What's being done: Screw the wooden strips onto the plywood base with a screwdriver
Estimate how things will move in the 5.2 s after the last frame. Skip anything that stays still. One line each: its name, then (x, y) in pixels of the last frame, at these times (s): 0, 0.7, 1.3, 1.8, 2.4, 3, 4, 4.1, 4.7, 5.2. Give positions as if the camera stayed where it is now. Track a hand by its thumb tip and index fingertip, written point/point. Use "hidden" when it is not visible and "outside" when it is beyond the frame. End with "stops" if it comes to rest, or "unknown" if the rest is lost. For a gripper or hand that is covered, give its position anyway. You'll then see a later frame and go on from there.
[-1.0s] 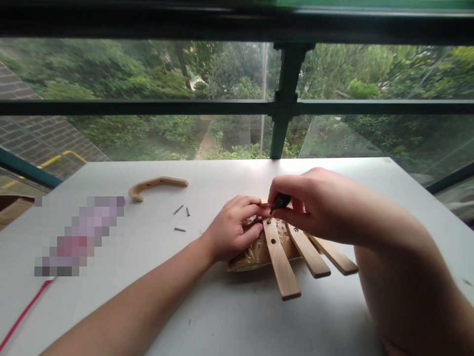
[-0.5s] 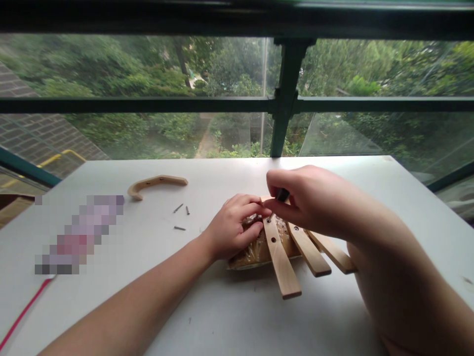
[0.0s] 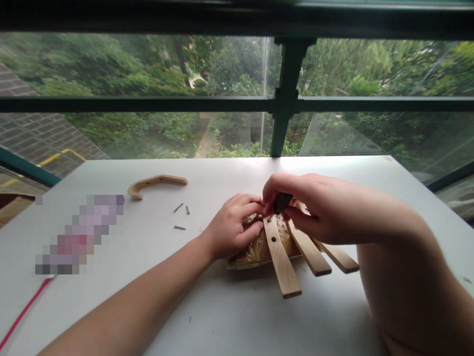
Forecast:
right hand: (288, 211)/(270, 208) (283, 210)/(279, 210) (273, 213)/(292, 205) (273, 211)/(265, 209) (283, 204)/(271, 204) (272, 209)/(280, 201) (271, 215)/(276, 220) (276, 215)/(275, 218) (280, 206)/(275, 207) (281, 212)/(295, 207)

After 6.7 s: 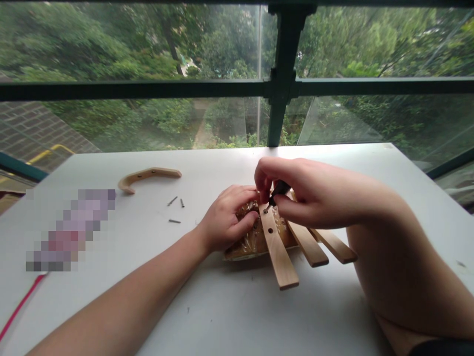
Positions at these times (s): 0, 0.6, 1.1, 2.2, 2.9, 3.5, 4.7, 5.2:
left hand: (256, 215)/(265, 201) (256, 213)/(265, 201) (256, 213)/(262, 201) (265, 223)/(268, 206) (265, 223)/(268, 206) (264, 223)/(267, 206) (267, 227)/(273, 207) (268, 231)/(274, 208)
right hand: (281, 200)/(267, 196) (281, 199)/(267, 197) (268, 194)/(261, 193) (279, 198)/(282, 197) (269, 197)/(259, 190) (280, 193)/(269, 193) unknown

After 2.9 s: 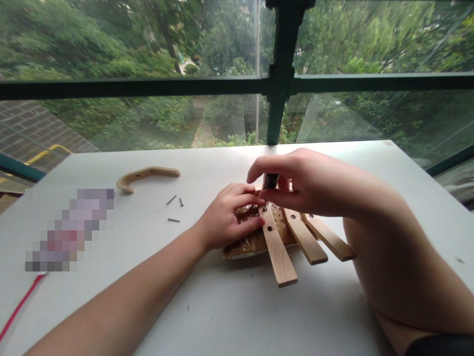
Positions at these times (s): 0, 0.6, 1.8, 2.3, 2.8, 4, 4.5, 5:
black-handled screwdriver: (270, 182) (271, 184) hidden (278, 193) (273, 196) (274, 202) (269, 185) (269, 189)
right hand: (268, 195)/(257, 188) (278, 191)/(267, 191) unknown

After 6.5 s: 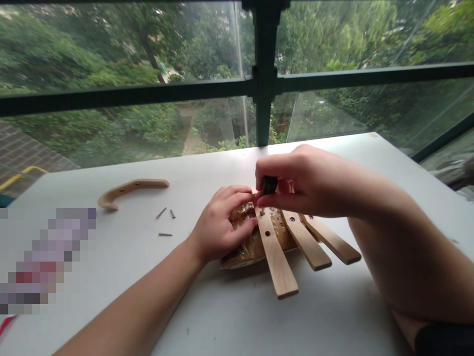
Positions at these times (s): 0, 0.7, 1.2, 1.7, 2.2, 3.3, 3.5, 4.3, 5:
black-handled screwdriver: (268, 185) (267, 189) (267, 192) (266, 196) (271, 191) (267, 189) (270, 190) (266, 193) (263, 193)
right hand: (266, 200)/(272, 195) (277, 197)/(259, 198) (270, 207)/(275, 200) (273, 211)/(254, 210) (275, 202)/(268, 198) (271, 201)/(264, 195) (269, 204)/(276, 194) (274, 200)/(259, 199) (260, 211)/(250, 205)

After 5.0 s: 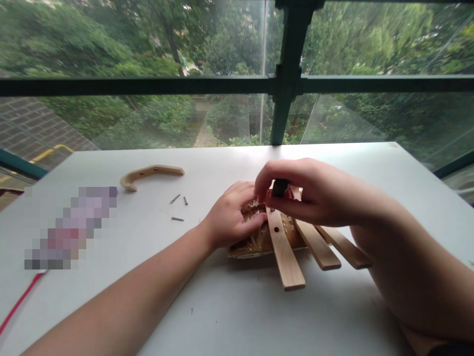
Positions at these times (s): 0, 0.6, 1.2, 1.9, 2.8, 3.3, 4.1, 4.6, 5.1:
black-handled screwdriver: (279, 188) (281, 198) (282, 189) (284, 192) (287, 174) (280, 187) stops
left hand: (265, 214)/(270, 202) (265, 216)/(272, 200) (267, 216)/(272, 200) (265, 216)/(272, 201) (277, 206)/(275, 198) (281, 198)/(279, 198) (279, 199)/(282, 196) stops
right hand: (275, 204)/(265, 198) (283, 210)/(282, 204) (282, 205)/(266, 198) (287, 203)/(280, 198) (283, 190)/(283, 174) (283, 195)/(282, 177) (279, 189)/(277, 170) (285, 192)/(282, 173) (282, 194)/(275, 174)

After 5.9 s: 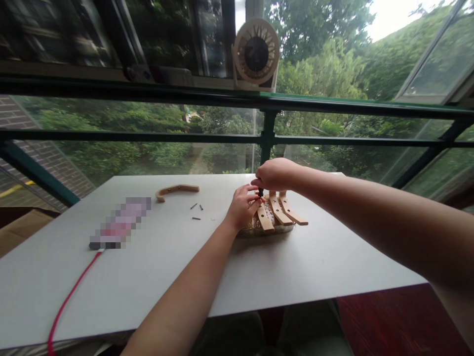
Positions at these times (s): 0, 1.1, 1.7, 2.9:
black-handled screwdriver: (261, 190) (284, 169) (297, 171) hidden
left hand: (261, 200)/(264, 201) (252, 202)/(264, 199) (252, 202)/(262, 197) (185, 227)/(183, 219)
right hand: (258, 188)/(262, 183) (286, 162)/(290, 172) (300, 166)/(300, 169) unknown

